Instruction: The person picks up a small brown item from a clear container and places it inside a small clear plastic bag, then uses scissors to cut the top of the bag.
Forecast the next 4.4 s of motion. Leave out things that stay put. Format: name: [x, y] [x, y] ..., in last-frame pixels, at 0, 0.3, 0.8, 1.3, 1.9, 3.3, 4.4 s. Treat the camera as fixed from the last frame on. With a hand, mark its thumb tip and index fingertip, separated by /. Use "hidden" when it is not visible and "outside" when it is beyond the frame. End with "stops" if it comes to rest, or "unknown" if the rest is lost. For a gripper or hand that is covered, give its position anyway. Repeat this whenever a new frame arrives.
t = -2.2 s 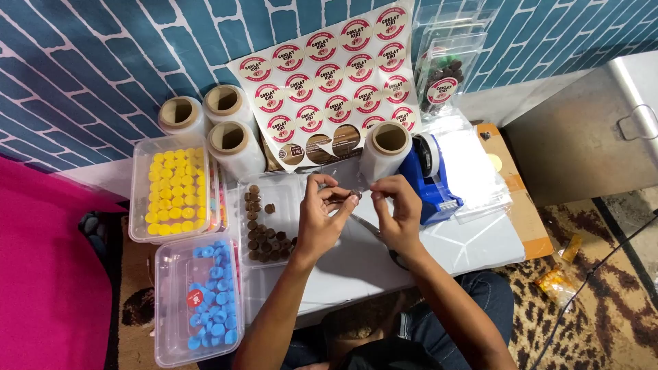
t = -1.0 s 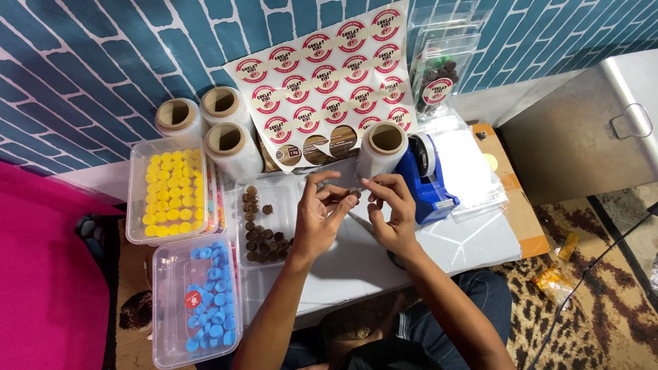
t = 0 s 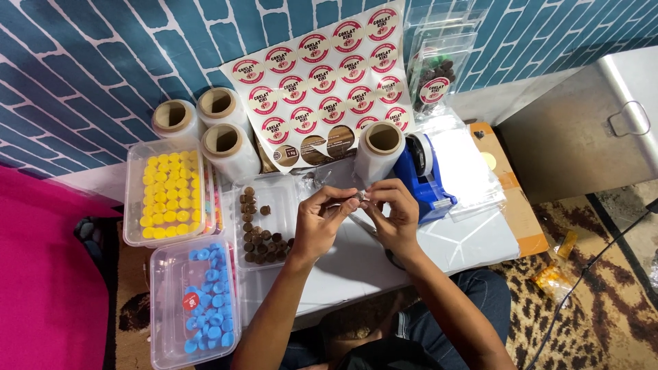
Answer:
film-wrapped brown chocolate: [362, 196] [361, 197] [361, 196] [339, 201] [314, 207] stops
left hand: [357, 201]/[355, 192] [357, 202]/[355, 194] [356, 201]/[357, 192] [276, 172]/[283, 184] [290, 174]/[288, 188] [305, 181]/[309, 182] [292, 175]/[294, 174]
right hand: [361, 200]/[364, 192] [361, 201]/[360, 191] [360, 201]/[363, 194] [339, 205]/[337, 201] [331, 194]/[326, 193] [336, 186]/[339, 169] [337, 180]/[333, 163]

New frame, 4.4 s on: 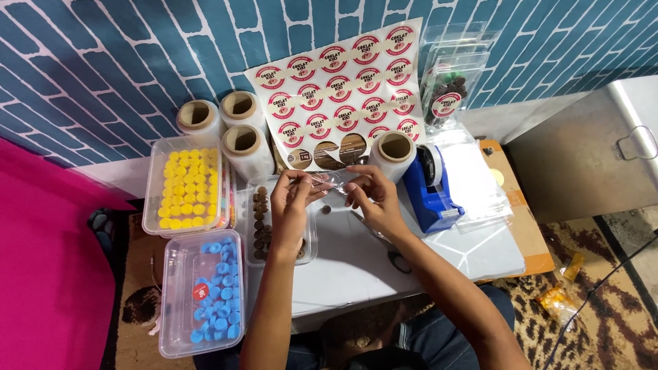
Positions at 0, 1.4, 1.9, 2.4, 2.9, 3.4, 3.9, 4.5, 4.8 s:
small clear plastic wrapper: [333, 183] [339, 186] [332, 188] [332, 196] [332, 198] [330, 196] [330, 195] [343, 201] [345, 196]
left hand: [308, 177]/[310, 177] [321, 182]/[324, 184] [321, 190]/[325, 189] [325, 193]/[329, 192] [322, 190]/[325, 190] [324, 189]/[328, 190] [318, 187]/[322, 187] [332, 202]/[335, 202] [330, 194]/[333, 195]
right hand: [350, 184]/[347, 169] [354, 177]/[352, 173] [345, 188]/[336, 184] [339, 197]/[333, 196] [343, 199]/[341, 203] [337, 205]/[332, 196] [341, 201]/[339, 202] [376, 192]/[370, 203] [372, 190]/[368, 197]

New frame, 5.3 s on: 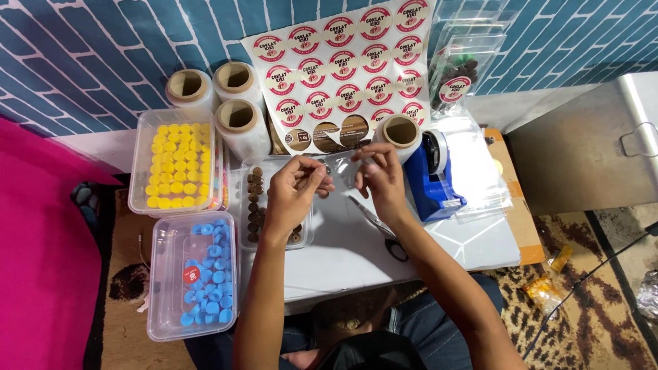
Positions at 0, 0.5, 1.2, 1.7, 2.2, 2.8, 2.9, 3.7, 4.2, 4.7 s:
small clear plastic wrapper: [342, 171] [338, 168] [340, 168] [344, 172] [343, 176] [342, 195] [343, 200] [340, 199] stops
left hand: [324, 169]/[325, 169] [321, 167]/[322, 167] [305, 157]/[310, 158] [309, 157]/[312, 156] [321, 163]/[320, 164] [331, 174]/[332, 174] [334, 176]/[334, 176] [331, 177]/[333, 177] [330, 175]/[330, 172] [328, 176]/[325, 172]
right hand: [370, 166]/[367, 147] [351, 171]/[357, 148] [360, 173]/[366, 149] [358, 171]/[365, 150] [363, 166]/[363, 155] [350, 181]/[335, 182] [350, 182]/[337, 186] [341, 192]/[335, 187] [341, 187]/[341, 188] [339, 192]/[335, 188]

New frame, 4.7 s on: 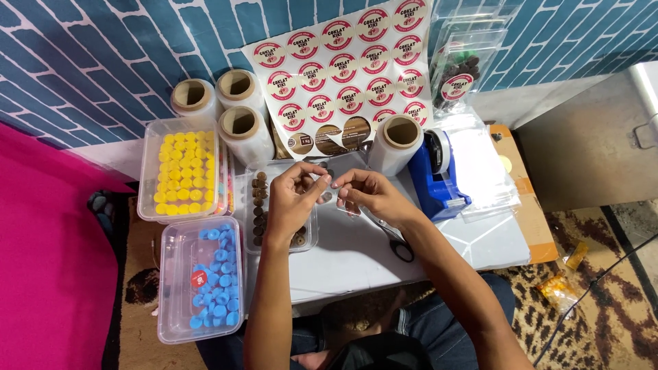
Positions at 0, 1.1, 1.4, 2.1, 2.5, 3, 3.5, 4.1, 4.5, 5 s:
small clear plastic wrapper: [340, 197] [342, 190] [338, 182] [332, 175] [329, 178] [327, 179] [325, 180] [329, 184] stops
small round brown chocolate: hidden hidden [296, 183] [328, 181] [330, 176] [329, 182] [332, 182] stops
left hand: [328, 178]/[325, 174] [285, 202]/[278, 199] [298, 189]/[292, 182] [324, 183]/[324, 178] [323, 184]/[321, 175] [324, 184]/[320, 177] [317, 181]/[308, 173] [325, 187]/[322, 179] [333, 194]/[327, 188] [310, 182]/[320, 178]
right hand: [340, 193]/[335, 189] [348, 179]/[340, 178] [347, 179]/[340, 177] [345, 176]/[336, 168] [339, 182]/[329, 169] [339, 183]/[329, 173] [335, 186]/[331, 169] [333, 194]/[329, 173] [334, 196]/[332, 185] [341, 183]/[340, 185]

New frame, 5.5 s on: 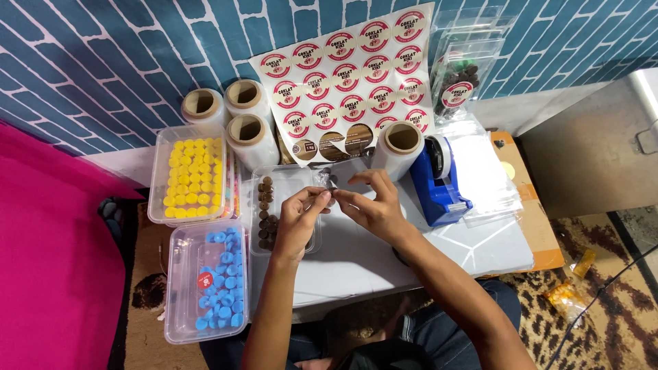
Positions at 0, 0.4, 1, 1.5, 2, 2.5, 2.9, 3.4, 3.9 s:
small clear plastic wrapper: [333, 193] [341, 200] [348, 206] [354, 211] [335, 191] [335, 191] [331, 190] [337, 209] [339, 205]
small round brown chocolate: [333, 193] [338, 199] [349, 207] [355, 212] [333, 193] [340, 190] [344, 192] [339, 201] [340, 201]
left hand: [330, 192]/[333, 192] [334, 200]/[337, 199] [344, 208]/[348, 208] [351, 210]/[356, 210] [326, 195]/[331, 192] [332, 199]/[330, 198] [324, 195]/[318, 183] [331, 199]/[335, 197] [333, 199]/[339, 194]
right hand: [339, 195]/[337, 194] [352, 184]/[339, 171] [349, 177]/[354, 195] [345, 178]/[353, 192] [347, 184]/[350, 183] [343, 191]/[347, 187] [344, 192]/[348, 189] [342, 204]/[344, 201] [339, 203]/[341, 198]

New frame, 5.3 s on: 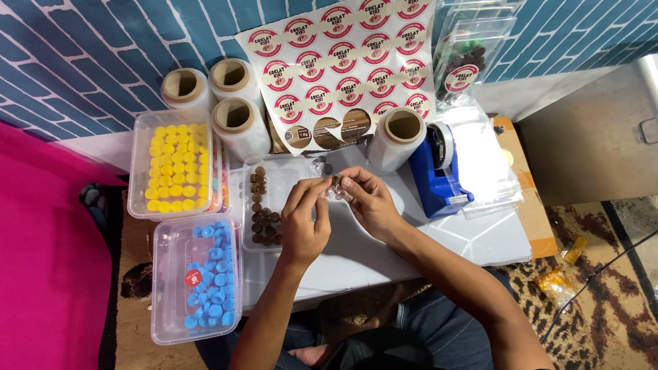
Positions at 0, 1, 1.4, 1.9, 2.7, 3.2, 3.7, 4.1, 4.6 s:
small round brown chocolate: [337, 185] [332, 192] [337, 194] [336, 188] [335, 189] [335, 194] [335, 191] [331, 190] [329, 198]
left hand: [320, 188]/[332, 181] [325, 195]/[328, 186] [324, 195]/[327, 192] [326, 192]/[333, 185] [329, 196]/[333, 189] [324, 195]/[326, 192] [324, 194]/[331, 186] [324, 194]/[327, 192] [324, 199]/[328, 198]
right hand: [342, 178]/[338, 176] [333, 192]/[330, 184] [345, 193]/[338, 186] [345, 185]/[338, 178] [338, 189]/[334, 181] [342, 192]/[335, 186] [339, 191]/[334, 176] [331, 198]/[331, 188] [331, 203]/[330, 196]

